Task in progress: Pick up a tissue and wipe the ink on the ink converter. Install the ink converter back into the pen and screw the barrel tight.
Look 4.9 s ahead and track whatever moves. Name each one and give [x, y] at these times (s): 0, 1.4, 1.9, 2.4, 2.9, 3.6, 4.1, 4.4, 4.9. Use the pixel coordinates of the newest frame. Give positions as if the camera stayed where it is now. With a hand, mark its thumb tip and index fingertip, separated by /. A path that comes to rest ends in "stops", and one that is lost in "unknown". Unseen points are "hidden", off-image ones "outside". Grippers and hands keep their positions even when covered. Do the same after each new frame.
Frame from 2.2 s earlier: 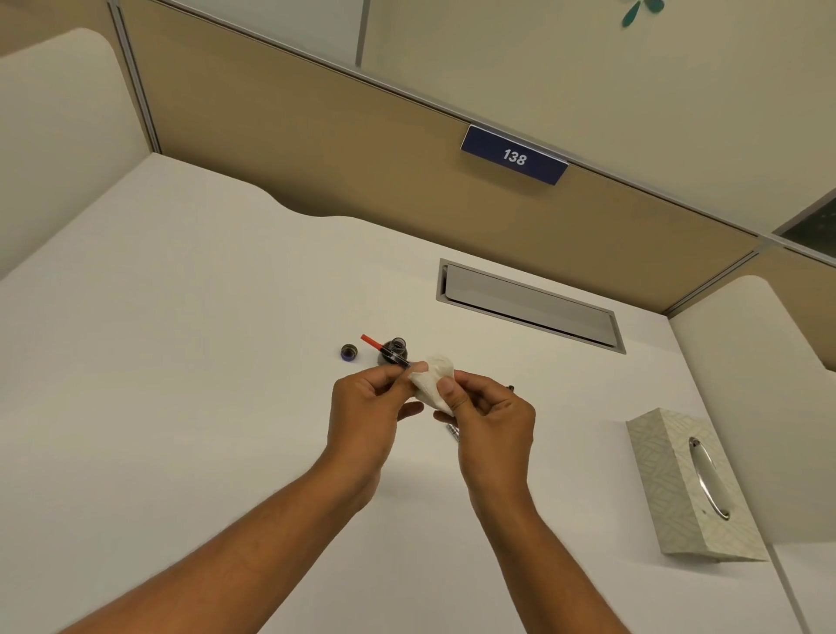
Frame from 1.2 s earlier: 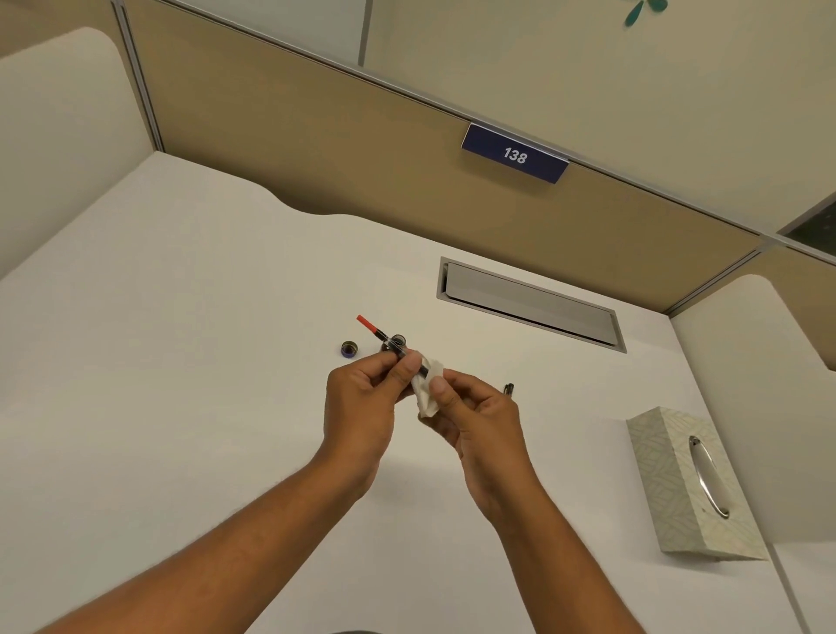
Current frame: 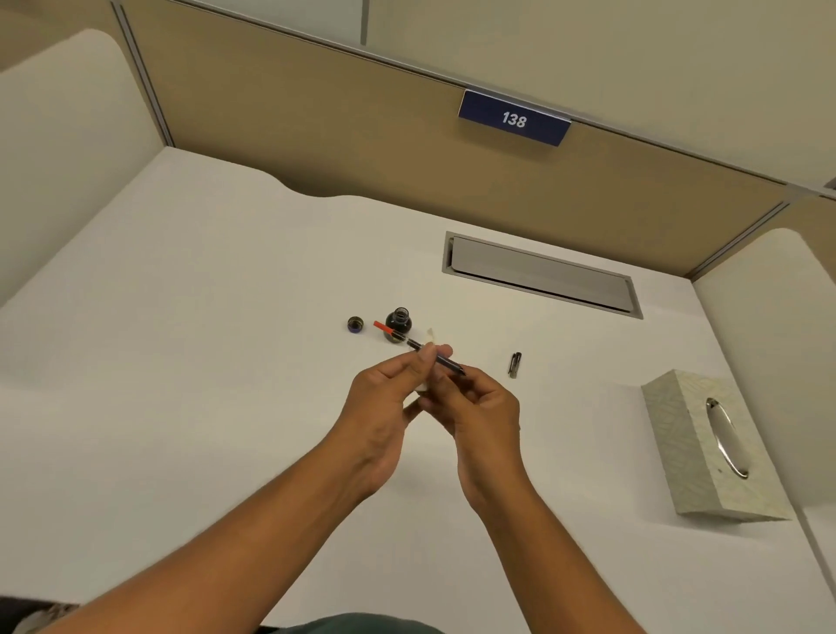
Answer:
black pen nib section with red ink converter: [421, 348] [456, 422] [465, 425] [471, 429] [488, 415] [473, 386] [462, 373] [463, 371] [469, 377]
patterned silver pen barrel: hidden [497, 370] [500, 365] [502, 374] [520, 388] [514, 396] [501, 406] [493, 406] [491, 409]
white tissue: [430, 344] [444, 416] [451, 420] [456, 424] [469, 407] [484, 407] [470, 394] [469, 384] [475, 389]
left hand: [430, 350]/[450, 355] [473, 430]/[459, 435] [478, 442]/[464, 443] [483, 444]/[472, 448] [500, 426]/[491, 425] [491, 370]/[497, 384] [483, 361]/[480, 365] [486, 361]/[481, 362] [492, 368]/[490, 371]
right hand: [436, 369]/[433, 361] [515, 374]/[507, 367] [520, 355]/[506, 353] [524, 355]/[504, 356] [549, 373]/[530, 371] [536, 406]/[544, 396] [512, 421]/[519, 407] [516, 404]/[494, 429] [510, 408]/[494, 410]

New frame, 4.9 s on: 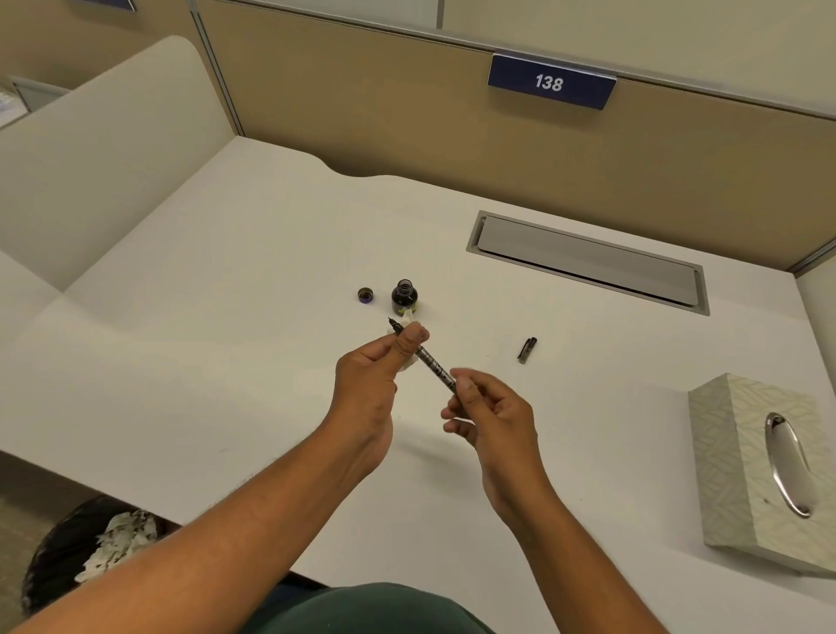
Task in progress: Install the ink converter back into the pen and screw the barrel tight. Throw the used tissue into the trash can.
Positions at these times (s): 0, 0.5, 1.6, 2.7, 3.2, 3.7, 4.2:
black pen nib section with red ink converter: [402, 332] [395, 329] [401, 313] [345, 287] [360, 297] [376, 313] [431, 334]
patterned silver pen barrel: [441, 374] [438, 369] [435, 347] [327, 316] [328, 322] [345, 333] [411, 355]
white tissue: [408, 345] [400, 343] [390, 316] [322, 286] [338, 294] [359, 308] [399, 328]
left hand: [422, 323]/[433, 331] [414, 316]/[424, 329] [422, 314]/[425, 316] [345, 285]/[353, 291] [356, 297]/[366, 302] [372, 313]/[380, 323] [401, 341]/[415, 335]
right hand: [465, 376]/[449, 377] [461, 378]/[445, 391] [454, 366]/[436, 389] [364, 344]/[349, 355] [371, 345]/[353, 347] [377, 350]/[367, 350] [428, 357]/[430, 353]

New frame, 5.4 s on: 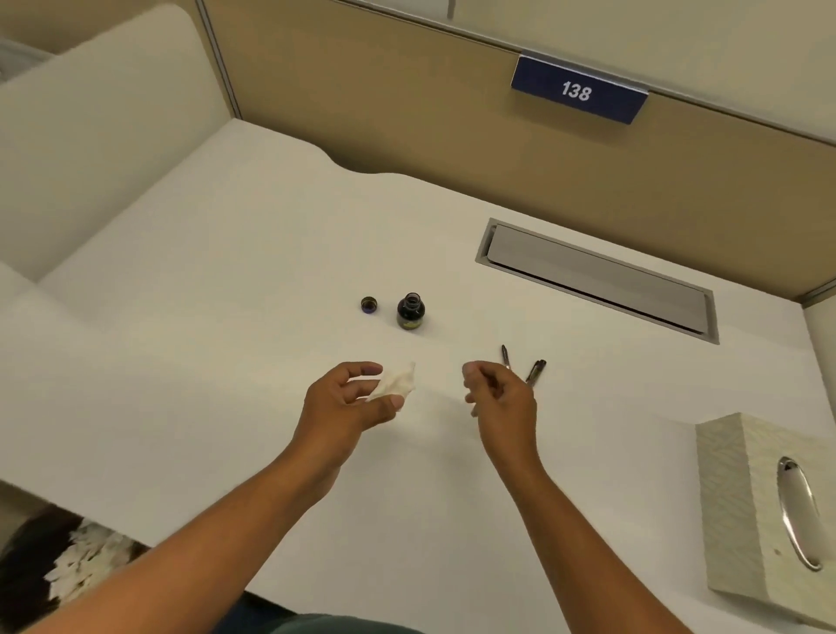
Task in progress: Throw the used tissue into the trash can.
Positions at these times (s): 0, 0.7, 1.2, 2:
white tissue: [395, 384] [158, 470] outside outside
left hand: [401, 403]/[384, 373] [160, 466]/[162, 456] outside outside
right hand: [472, 369]/[467, 369] [160, 465]/[147, 468] outside outside

